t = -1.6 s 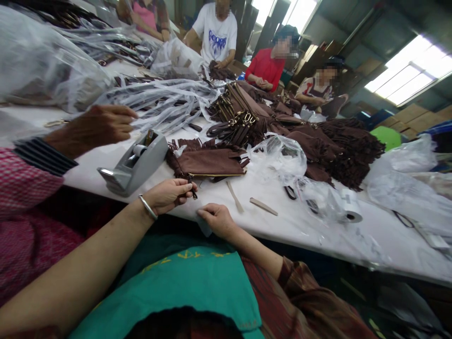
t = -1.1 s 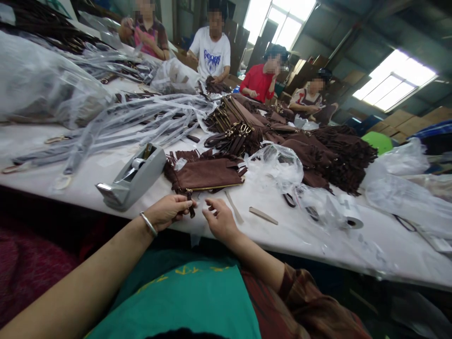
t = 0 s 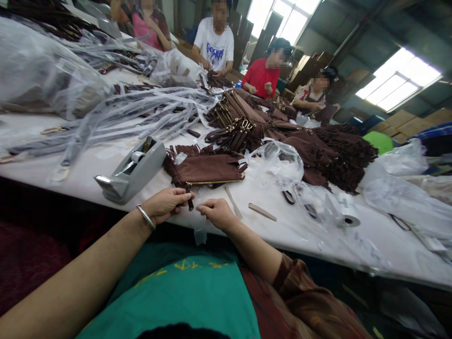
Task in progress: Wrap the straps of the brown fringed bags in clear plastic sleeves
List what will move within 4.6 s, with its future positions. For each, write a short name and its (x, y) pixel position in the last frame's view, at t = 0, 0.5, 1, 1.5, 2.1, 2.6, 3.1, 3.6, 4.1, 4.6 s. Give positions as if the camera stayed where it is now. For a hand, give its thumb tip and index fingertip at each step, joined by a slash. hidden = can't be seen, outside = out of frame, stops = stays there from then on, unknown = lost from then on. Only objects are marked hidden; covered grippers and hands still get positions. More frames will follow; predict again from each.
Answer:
small clear plastic sleeve: (200, 228) (204, 229) (201, 229) (194, 230) (193, 227) (188, 225) (186, 229) (178, 217) (187, 212) (176, 214)
left hand: (195, 195)/(193, 197) (194, 191)/(191, 194) (193, 192)/(191, 195) (191, 197)/(190, 200) (189, 196)/(188, 199) (190, 199)/(190, 200) (187, 208)/(188, 211) (184, 203)/(184, 210) (187, 199)/(188, 206) (188, 202)/(182, 205)
right hand: (198, 208)/(199, 215) (195, 215)/(199, 219) (192, 215)/(196, 218) (188, 214)/(190, 217) (187, 215)/(186, 215) (188, 213)/(186, 212) (186, 202)/(188, 206) (186, 193)/(187, 199) (185, 187)/(187, 195) (181, 185)/(185, 186)

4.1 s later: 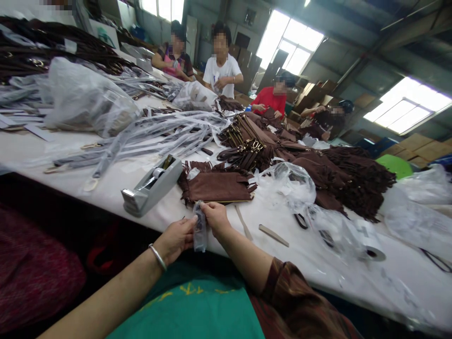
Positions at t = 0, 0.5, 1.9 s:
small clear plastic sleeve: (200, 229) (190, 230) (192, 215)
right hand: (200, 203)/(200, 211) (196, 201)/(199, 203) (196, 212)/(191, 211)

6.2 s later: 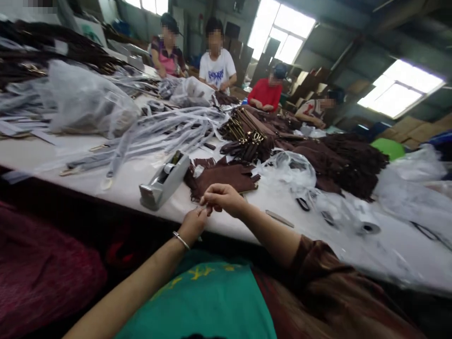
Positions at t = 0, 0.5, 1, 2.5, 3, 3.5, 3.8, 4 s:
small clear plastic sleeve: (204, 208) (207, 212) (207, 212) (207, 211) (195, 211) (195, 216) (195, 224) (201, 221)
right hand: (200, 199)/(203, 203) (210, 211)/(214, 217) (207, 211)/(213, 218) (213, 212)/(215, 214) (203, 211)/(187, 205) (204, 214)/(194, 213) (212, 225)/(201, 218) (211, 212)/(209, 217)

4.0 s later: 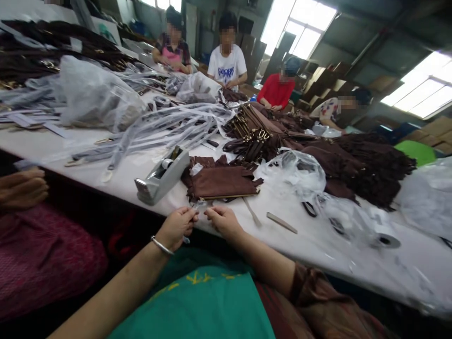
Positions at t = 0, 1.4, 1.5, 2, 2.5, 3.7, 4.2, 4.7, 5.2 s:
brown fringed bag with wrist strap: (222, 181) (223, 182) (223, 182) (222, 182) (221, 182) (223, 182) (232, 168) (261, 125) (253, 159)
small clear plastic sleeve: (195, 220) (199, 208) (199, 209) (200, 211) (196, 222) (193, 225) (210, 183) (236, 154) hidden
left hand: (199, 210)/(196, 214) (198, 213)/(195, 222) (199, 214)/(195, 224) (199, 212)/(197, 222) (199, 213)/(197, 216) (199, 197)/(200, 198) (222, 162)/(222, 158) (255, 113)/(254, 107) (224, 137)/(220, 131)
right hand: (206, 212)/(205, 217) (206, 204)/(206, 213) (203, 204)/(206, 212) (203, 210)/(203, 216) (200, 208)/(202, 215) (256, 190)/(255, 191) (263, 183)/(259, 187) (274, 176)/(274, 168) (270, 190)/(269, 186)

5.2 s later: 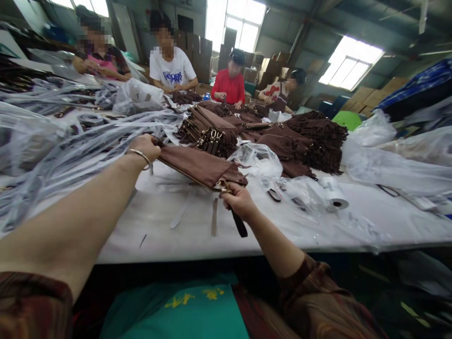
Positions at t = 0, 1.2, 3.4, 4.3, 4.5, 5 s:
brown fringed bag with wrist strap: (199, 167) (194, 150) hidden (185, 186) (185, 187) (183, 191)
wider clear plastic sleeve: hidden hidden (281, 193) (200, 243) (201, 260) (193, 272)
left hand: (163, 150)/(158, 144) (169, 152)/(171, 150) unknown
right hand: (222, 196)/(221, 192) (197, 207)/(194, 203) (278, 196)/(275, 195) (201, 235)/(205, 242) (200, 254)/(204, 260) (188, 270)/(195, 274)

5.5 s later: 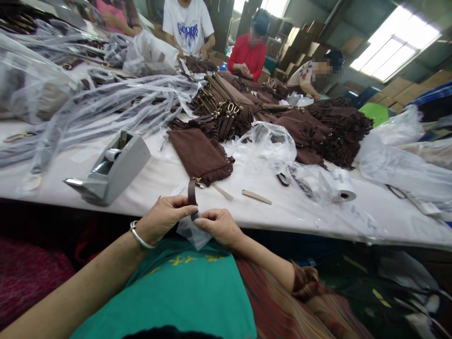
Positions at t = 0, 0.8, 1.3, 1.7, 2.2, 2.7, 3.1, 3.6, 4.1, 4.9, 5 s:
wider clear plastic sleeve: (194, 231) (188, 229) (183, 233) (175, 235) (186, 229) (195, 227) (204, 228) (209, 217) (203, 221) (207, 224) (207, 223)
left hand: (199, 209)/(200, 207) (188, 222)/(191, 228) (183, 228)/(186, 223) (175, 223)/(188, 220) (196, 209)/(200, 212) (208, 198)/(211, 200) (213, 199)/(214, 201) (213, 190)/(213, 193) (215, 182)/(212, 187) (219, 193)/(211, 197) (217, 192)/(210, 196)
right hand: (195, 223)/(198, 229) (193, 205)/(189, 200) (178, 194)/(175, 195) (190, 195)/(192, 196) (200, 205)/(200, 205) (216, 190)/(210, 183) (212, 209)/(210, 206) (212, 195)/(212, 197) (211, 204)/(211, 206) (213, 192)/(215, 194) (212, 189)/(213, 192)

